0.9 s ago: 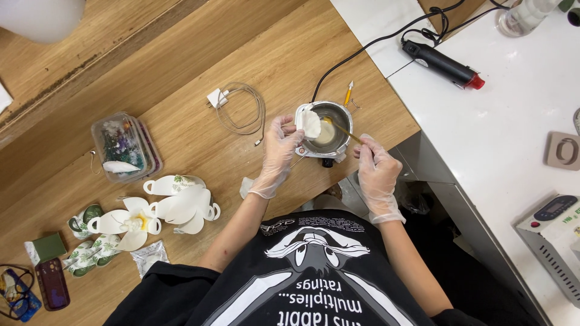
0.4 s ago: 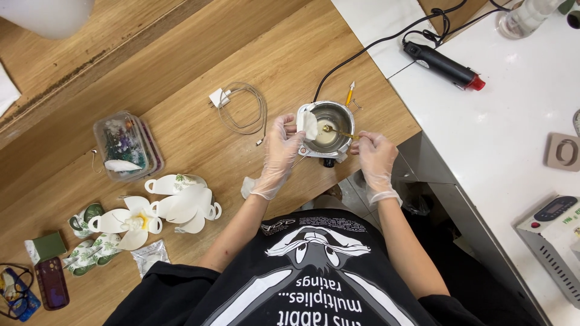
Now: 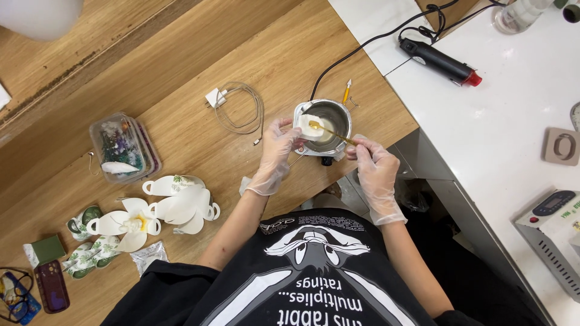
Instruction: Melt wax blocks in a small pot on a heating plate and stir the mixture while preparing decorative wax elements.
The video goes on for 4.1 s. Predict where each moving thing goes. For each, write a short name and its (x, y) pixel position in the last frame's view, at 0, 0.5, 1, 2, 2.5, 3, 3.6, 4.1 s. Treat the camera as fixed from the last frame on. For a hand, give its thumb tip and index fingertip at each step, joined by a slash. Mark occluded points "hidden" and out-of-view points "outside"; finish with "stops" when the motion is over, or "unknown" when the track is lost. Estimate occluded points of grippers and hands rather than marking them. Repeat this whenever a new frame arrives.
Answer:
long gold spoon: (333, 134) (350, 125) (353, 130) (341, 129) (335, 132) (348, 130) (346, 140) (351, 141)
left hand: (298, 128)/(292, 121) (299, 132)/(292, 119) (297, 131)/(296, 120) (300, 134)/(302, 118) (301, 136)/(303, 120) (296, 130)/(297, 119) (293, 129)/(295, 121) (295, 134)/(302, 114)
right hand: (359, 146)/(354, 139) (371, 140)/(368, 133) (373, 143)/(370, 135) (370, 147)/(365, 138) (363, 147)/(358, 139) (370, 140)/(366, 130) (366, 145)/(359, 135) (364, 140)/(368, 144)

